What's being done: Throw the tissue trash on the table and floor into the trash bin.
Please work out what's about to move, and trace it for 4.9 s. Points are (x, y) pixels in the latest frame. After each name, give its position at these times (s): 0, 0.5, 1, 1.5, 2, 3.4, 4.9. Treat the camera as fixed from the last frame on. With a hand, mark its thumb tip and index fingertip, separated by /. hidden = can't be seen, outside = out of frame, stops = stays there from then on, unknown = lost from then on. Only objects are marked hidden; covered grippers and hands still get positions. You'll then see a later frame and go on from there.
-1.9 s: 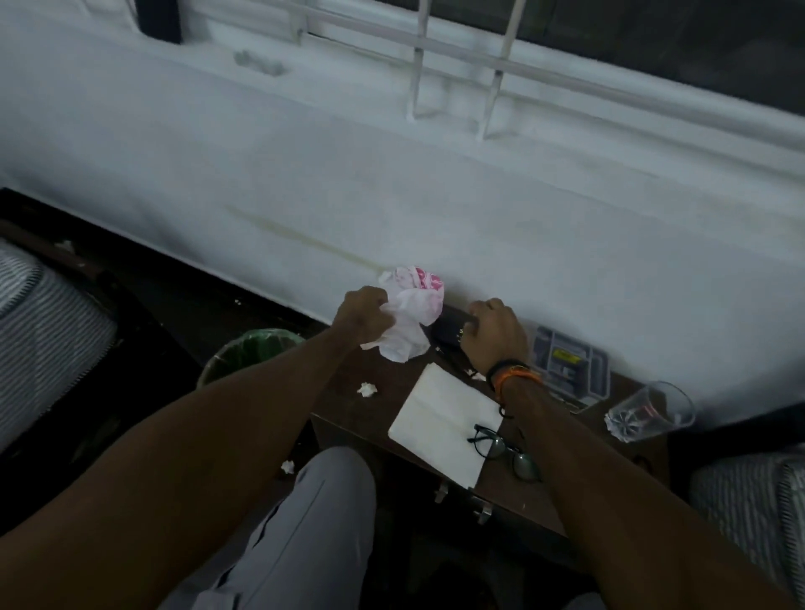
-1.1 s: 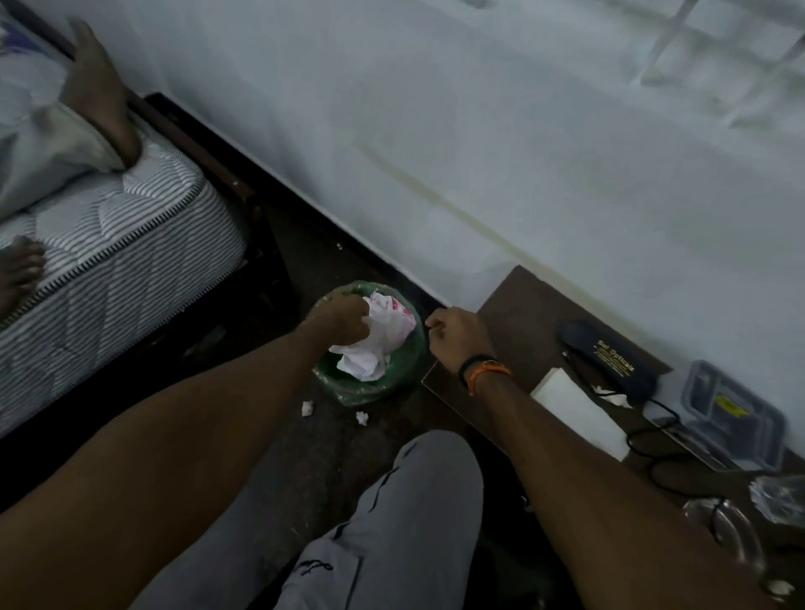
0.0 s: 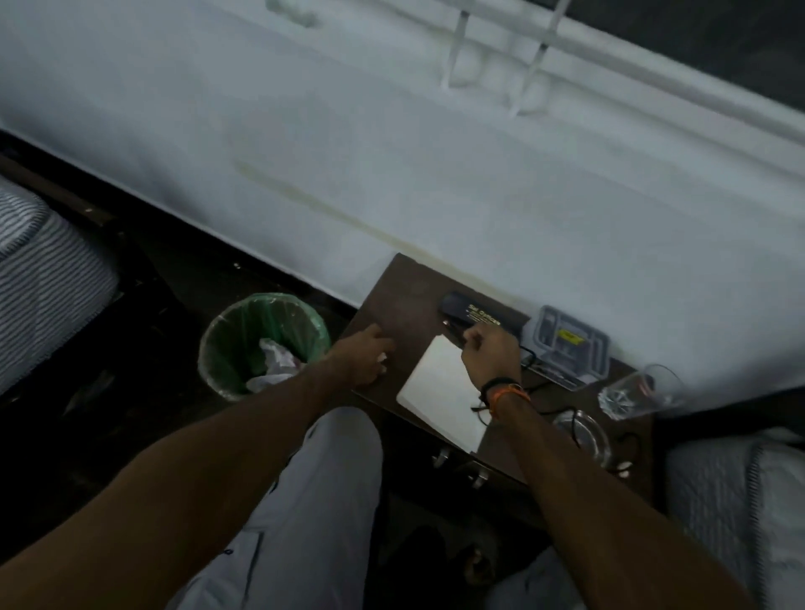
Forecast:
small white tissue scrap: (492, 352) (492, 352) (492, 352) (499, 358) (516, 334) hidden hidden
small white tissue scrap: (623, 469) (623, 469) (626, 470) (630, 470) hidden (312, 344) hidden
left hand: (381, 364)/(386, 354) (441, 339)/(453, 334) (503, 337)/(491, 342) (499, 358)/(487, 347) (513, 334)/(507, 325) (260, 338)/(269, 336) (239, 445)/(232, 422)
right hand: (475, 346)/(467, 345) (536, 383)/(528, 382) (609, 430)/(599, 414) (638, 474)/(651, 466) (629, 478)/(620, 472) (310, 337)/(308, 338) (242, 447)/(257, 433)

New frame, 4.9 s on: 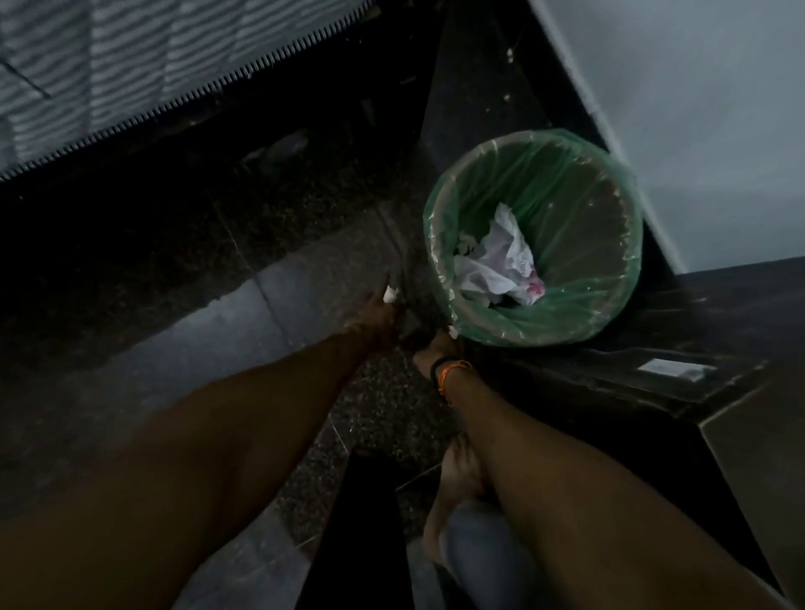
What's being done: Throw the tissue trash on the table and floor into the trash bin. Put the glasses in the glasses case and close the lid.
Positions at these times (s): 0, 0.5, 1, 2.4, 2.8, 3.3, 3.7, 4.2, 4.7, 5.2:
small white tissue scrap: (453, 332) (421, 345) (379, 361) hidden hidden hidden hidden hidden hidden hidden
right hand: (409, 343)/(427, 330) (408, 356)/(419, 339) (371, 343)/(375, 355) outside outside outside outside outside outside outside

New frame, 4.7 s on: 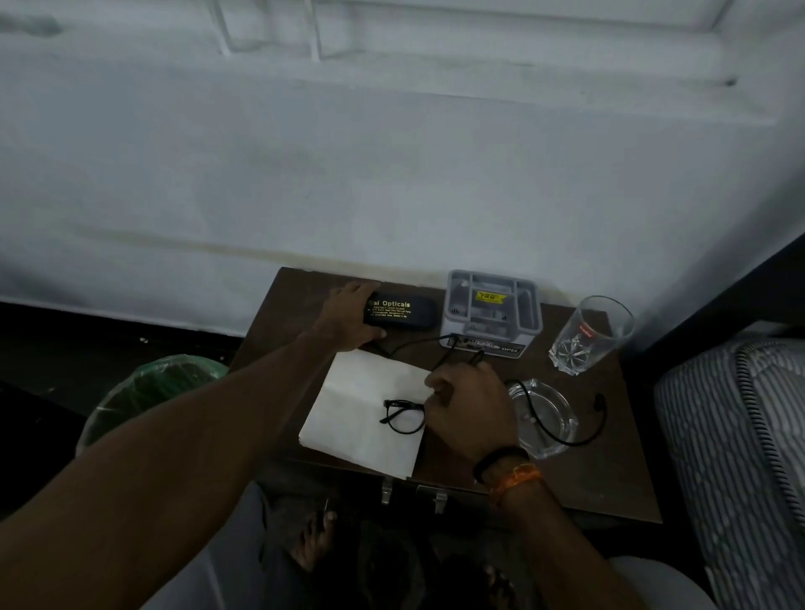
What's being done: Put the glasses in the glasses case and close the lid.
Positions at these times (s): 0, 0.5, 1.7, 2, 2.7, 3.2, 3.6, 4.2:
black-framed glasses: (413, 415) (424, 414) (424, 414) (424, 414) (424, 414) (424, 414) (414, 415) (445, 316)
black glasses case: (391, 311) (388, 281) (444, 330) (447, 341) (455, 345) (398, 281) (401, 285) (425, 306)
left hand: (385, 334)/(373, 285) (383, 305)/(368, 270) (433, 341)/(421, 298) (433, 355)/(415, 289) (429, 385)/(437, 306) (395, 325)/(372, 264) (396, 332)/(374, 268) (411, 356)/(403, 285)
right hand: (434, 397)/(427, 379) (449, 341)/(450, 315) (450, 335)/(452, 310) (465, 318)/(464, 305) (497, 291)/(486, 305) (435, 390)/(434, 392) (435, 414)/(432, 405) (463, 321)/(462, 313)

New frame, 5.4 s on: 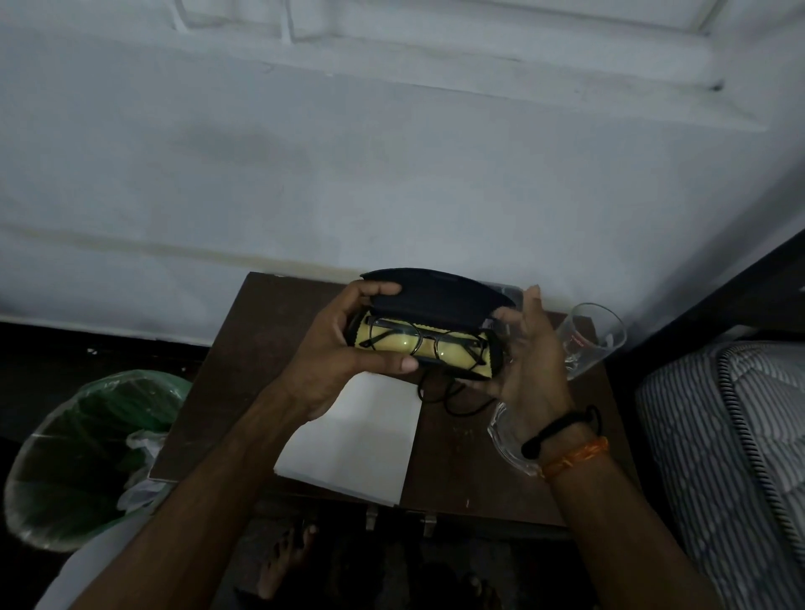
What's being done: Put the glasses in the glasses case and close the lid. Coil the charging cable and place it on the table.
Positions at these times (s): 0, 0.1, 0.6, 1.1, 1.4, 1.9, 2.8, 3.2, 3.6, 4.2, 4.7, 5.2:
black glasses case: (425, 325) (429, 328) (418, 335) (410, 337) (392, 320) (290, 310) (299, 310) stops
black charging cable: (450, 395) (450, 395) (450, 395) (450, 395) (450, 395) (450, 395) (401, 365) (421, 348) (453, 343) (444, 377) (425, 373) (433, 351)
left hand: (408, 372)/(399, 295) (411, 375)/(398, 303) (380, 304)/(379, 301) (387, 335)/(387, 310) (368, 323)/(365, 298) (273, 324)/(255, 304) (310, 313)/(299, 294) (389, 363)/(387, 334) (408, 326)/(409, 338) (431, 335)/(451, 287) (412, 317)/(413, 268) (402, 347)/(434, 312)
right hand: (530, 290)/(481, 310) (526, 289)/(465, 313) (459, 330)/(460, 312) (442, 341)/(449, 315) (437, 326)/(451, 304) (430, 337)/(435, 326) (407, 373)/(402, 372) (431, 339)/(423, 335) (488, 311)/(480, 301) (456, 331)/(441, 325) (419, 359)/(424, 381) (442, 339)/(439, 362)

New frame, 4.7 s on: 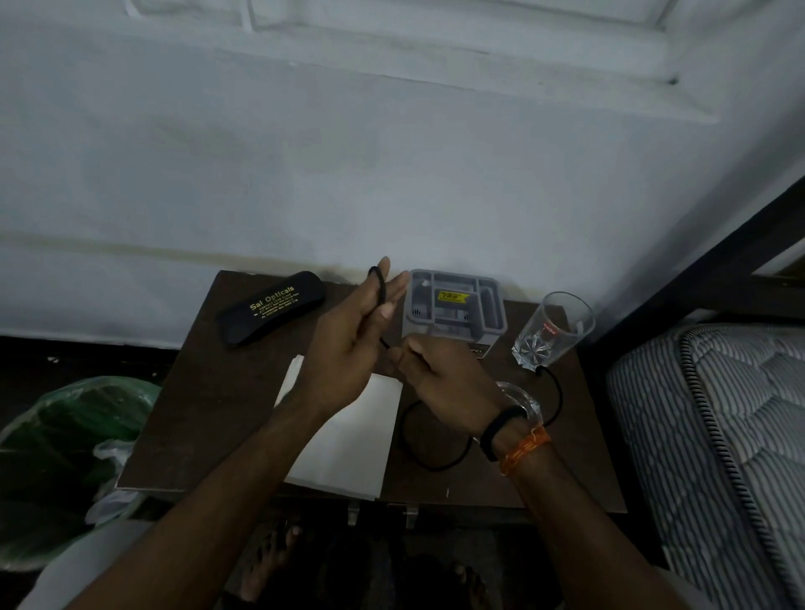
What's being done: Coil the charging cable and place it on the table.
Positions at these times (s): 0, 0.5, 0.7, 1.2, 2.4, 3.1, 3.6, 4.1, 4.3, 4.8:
black charging cable: (400, 365) (407, 342) (413, 335) (407, 341) (418, 341) (399, 322) (392, 310) (425, 325) (420, 321) (389, 310)
left hand: (387, 310)/(386, 261) (378, 341)/(409, 304) (389, 353)/(425, 331) (404, 342)/(430, 335) (408, 344)/(434, 343) (395, 322)/(419, 304) (393, 316)/(414, 299) (416, 328)/(428, 351) (411, 327)/(429, 335) (381, 300)/(402, 300)
right hand: (395, 352)/(401, 374) (417, 331)/(415, 354) (432, 313)/(431, 333) (430, 342)/(420, 338) (446, 314)/(444, 325) (417, 350)/(412, 359) (404, 345)/(402, 341) (457, 303)/(451, 310) (452, 308)/(443, 313) (423, 336)/(421, 338)

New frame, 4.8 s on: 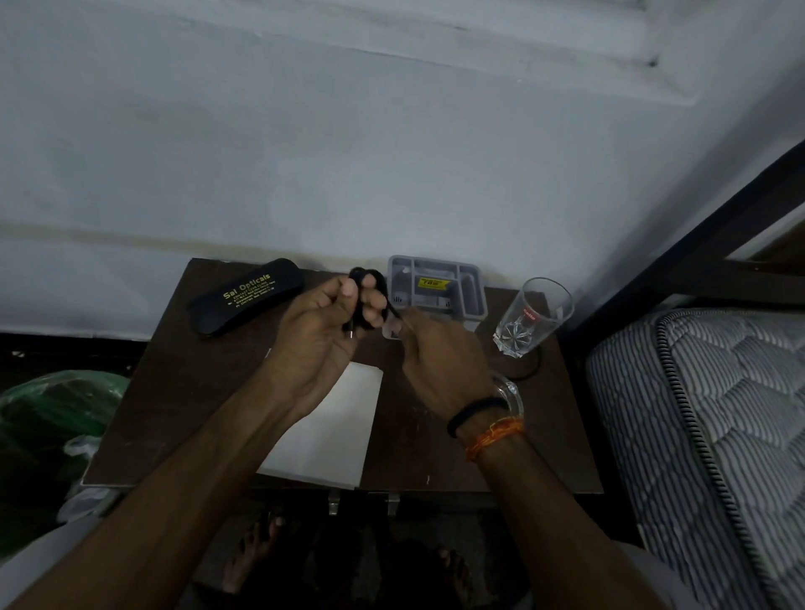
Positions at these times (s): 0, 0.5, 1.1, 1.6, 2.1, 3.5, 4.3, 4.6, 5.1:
black charging cable: (365, 296) (353, 281) (373, 286) (382, 306) (382, 311) (391, 330) (380, 354) (386, 345) (385, 347)
left hand: (357, 286)/(379, 285) (354, 284)/(363, 265) (367, 315)/(370, 292) (374, 301)/(380, 330) (366, 289)/(382, 319) (378, 322)/(383, 345) (382, 327)/(378, 324) (386, 331)/(388, 321) (377, 326)/(388, 325)
right hand: (402, 323)/(400, 325) (375, 337)/(384, 348) (375, 323)/(369, 318) (395, 308)/(399, 310) (416, 304)/(411, 317) (388, 330)/(388, 308) (398, 324)/(390, 320) (409, 314)/(403, 316) (426, 322)/(428, 334)

